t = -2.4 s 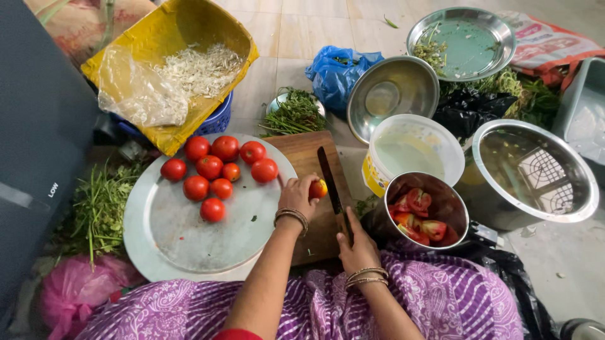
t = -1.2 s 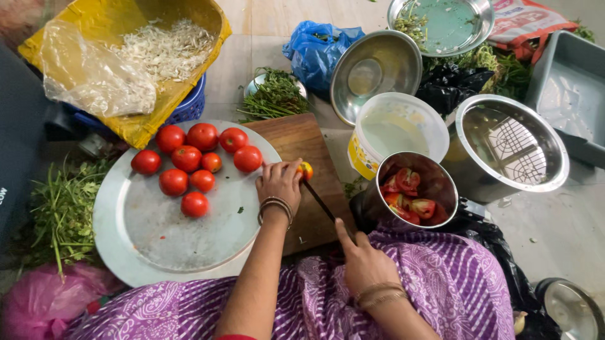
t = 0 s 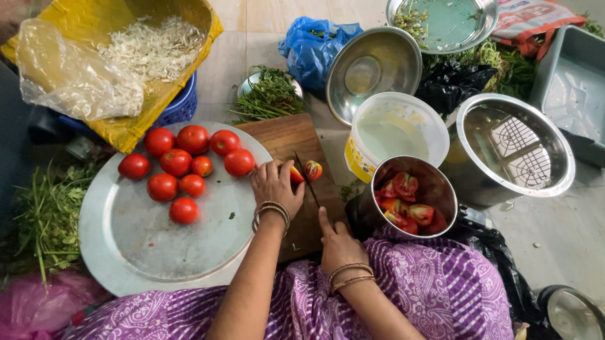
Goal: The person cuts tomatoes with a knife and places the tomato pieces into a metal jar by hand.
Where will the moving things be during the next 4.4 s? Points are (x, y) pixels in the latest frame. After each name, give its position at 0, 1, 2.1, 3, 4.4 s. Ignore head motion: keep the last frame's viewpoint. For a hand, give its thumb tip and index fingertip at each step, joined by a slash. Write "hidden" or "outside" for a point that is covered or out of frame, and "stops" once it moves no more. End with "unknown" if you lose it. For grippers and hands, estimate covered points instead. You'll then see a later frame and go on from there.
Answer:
knife with wooden handle: (312, 191) (310, 195) (332, 193) (314, 186) (425, 186)
red-yellow tomato: (297, 174) (295, 175) (315, 175) (303, 173) (430, 202)
left hand: (302, 184)/(290, 162) (295, 187)/(288, 169) (319, 187)/(307, 166) (300, 183)/(296, 163) (428, 194)/(437, 161)
right hand: (323, 243)/(322, 208) (328, 247)/(327, 215) (338, 236)/(346, 200) (329, 241)/(328, 206) (391, 271)/(425, 245)

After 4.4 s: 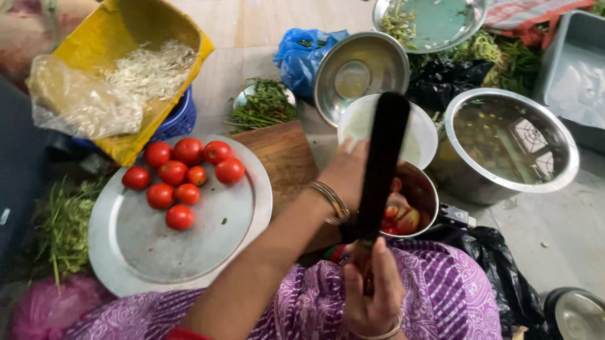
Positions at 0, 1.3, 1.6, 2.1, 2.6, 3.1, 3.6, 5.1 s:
knife with wooden handle: (376, 184) (300, 192) (294, 199) (285, 185) (282, 185) (283, 180) (294, 194) (282, 192)
red tomato: (229, 170) (285, 186) (282, 185) (284, 185) (286, 186) (286, 182) (281, 185) (284, 190)
cut tomato half: hidden hidden hidden hidden hidden (288, 181) (329, 183) (329, 183)
left hand: (393, 193)/(399, 160) (292, 202)/(280, 173) (277, 202)/(274, 172) (271, 199)/(273, 171) (288, 195)/(276, 175) (279, 189)/(275, 170) (279, 199)/(271, 172) (275, 200)/(276, 177)
right hand: (350, 267)/(375, 240) (305, 238)/(316, 204) (309, 249)/(309, 216) (299, 230)/(296, 199) (293, 236)/(295, 205) (292, 225)/(291, 195) (296, 237)/(306, 205) (293, 242)/(291, 209)

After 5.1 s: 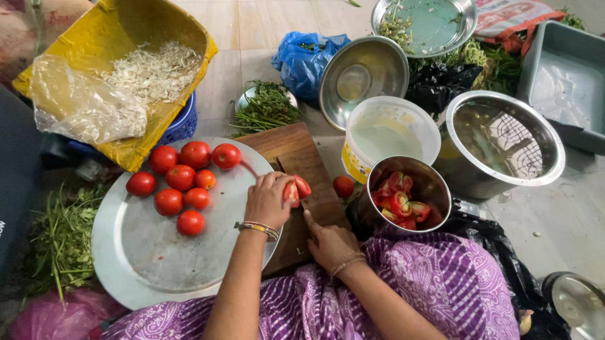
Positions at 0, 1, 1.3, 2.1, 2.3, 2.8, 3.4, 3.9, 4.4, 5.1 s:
knife with wooden handle: (296, 193) (298, 191) (295, 186) (312, 195) (331, 188) (319, 179) (321, 199) (294, 206) (297, 202) (368, 134)
red tomato: (294, 191) (296, 185) (297, 185) (304, 182) (311, 182) (310, 158) (416, 205) stops
cut tomato half: (343, 186) (343, 186) (343, 186) (343, 186) (343, 186) (343, 186) (343, 186) (345, 174) (347, 162) (354, 190)
left hand: (290, 201)/(291, 178) (291, 202)/(284, 179) (289, 202)/(284, 178) (291, 191)/(285, 158) (319, 211)/(310, 162) (332, 158)/(317, 146) (338, 193)/(331, 178) (347, 180)/(340, 181) (351, 175)/(327, 168) (342, 205)/(342, 173)
right hand: (309, 243)/(305, 209) (308, 243)/(307, 210) (307, 236)/(303, 206) (320, 247)/(321, 210) (339, 237)/(344, 196) (328, 255)/(343, 216) (335, 281)/(357, 257) (333, 276)/(331, 263) (336, 275)/(335, 256) (353, 213)/(378, 182)

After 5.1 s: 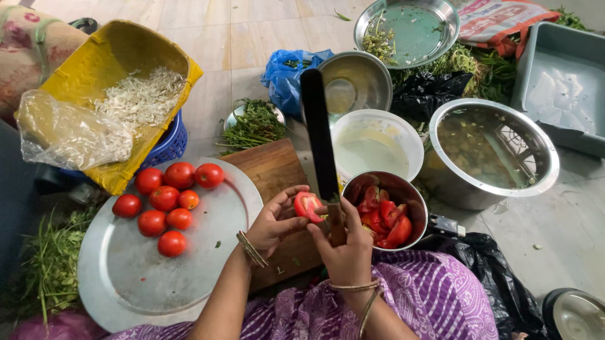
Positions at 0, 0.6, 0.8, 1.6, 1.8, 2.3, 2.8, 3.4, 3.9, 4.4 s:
knife with wooden handle: (323, 151) (305, 165) (290, 165) (292, 196) (299, 193) (290, 197) (292, 194) (293, 205) (285, 205) (301, 239)
cut tomato half: (308, 206) (293, 203) (291, 208) (269, 195) (278, 202) stops
left hand: (305, 221)/(307, 189) (285, 219)/(295, 187) (284, 221)/(296, 191) (280, 205)/(267, 181) (282, 216)/(275, 188) (284, 214)/(270, 187) (286, 215)/(272, 190) (283, 219)/(271, 192) (280, 216)/(272, 196) (281, 212)/(271, 190)
right hand: (313, 228)/(336, 197) (311, 221)/(325, 198) (304, 226)/(315, 201) (305, 261)/(311, 238) (312, 254)/(315, 223) (296, 255)/(295, 231) (299, 253)/(304, 229) (308, 254)/(313, 221) (310, 266)/(302, 227) (342, 305)/(330, 264)

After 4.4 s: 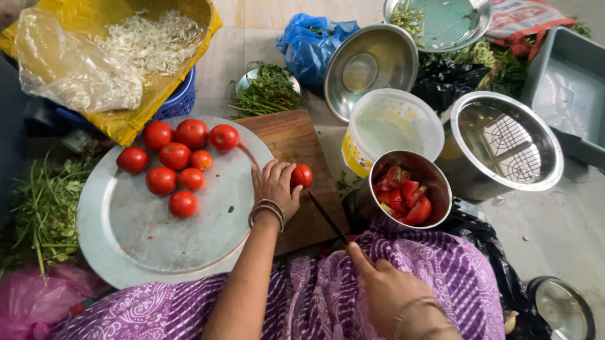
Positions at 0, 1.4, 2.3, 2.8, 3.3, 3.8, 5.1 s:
knife with wooden handle: (327, 218) (314, 172) (329, 169) (318, 173) (318, 173) (310, 181) (295, 168)
red tomato: (183, 204) (192, 208) (307, 173) (301, 168) (299, 172) (294, 172) (284, 167)
left hand: (299, 189)/(292, 165) (197, 199)/(154, 192) (312, 184)/(306, 151) (305, 179)/(297, 157) (300, 185)/(296, 160) (296, 180)/(290, 158) (283, 165)/(279, 151)
right hand: (368, 288)/(355, 246) (327, 222)/(334, 190) (332, 215)/(343, 187) (325, 217)/(333, 190) (325, 220)/(333, 192) (324, 231)/(323, 198) (305, 218)/(304, 186)

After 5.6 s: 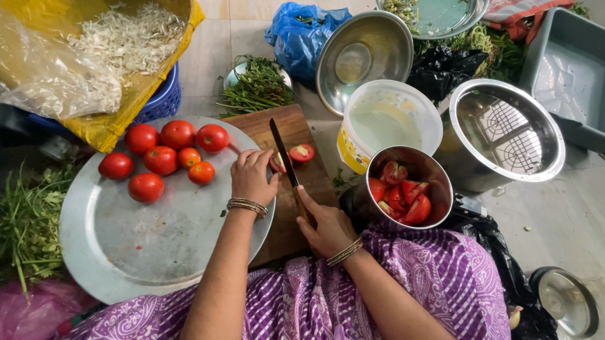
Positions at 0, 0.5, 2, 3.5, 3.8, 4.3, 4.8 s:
knife with wooden handle: (288, 168) (280, 157) (320, 165) (322, 165) (326, 160) (313, 167) (302, 165)
red tomato: (279, 162) (284, 163) (294, 162) (408, 205) stops
cut tomato piece: (302, 152) (302, 152) (302, 152) (302, 152) (315, 157) (296, 159) (297, 158)
left hand: (278, 176)/(271, 152) (279, 176)/(276, 156) (305, 181)/(290, 151) (305, 173)/(294, 145) (317, 180)/(311, 139) (297, 174)/(289, 147) (290, 174)/(284, 148)
right hand: (300, 220)/(301, 183) (293, 208)/(287, 176) (320, 218)/(328, 180) (318, 213)/(328, 177) (318, 211)/(331, 175) (312, 218)/(322, 180) (310, 224)/(313, 189)

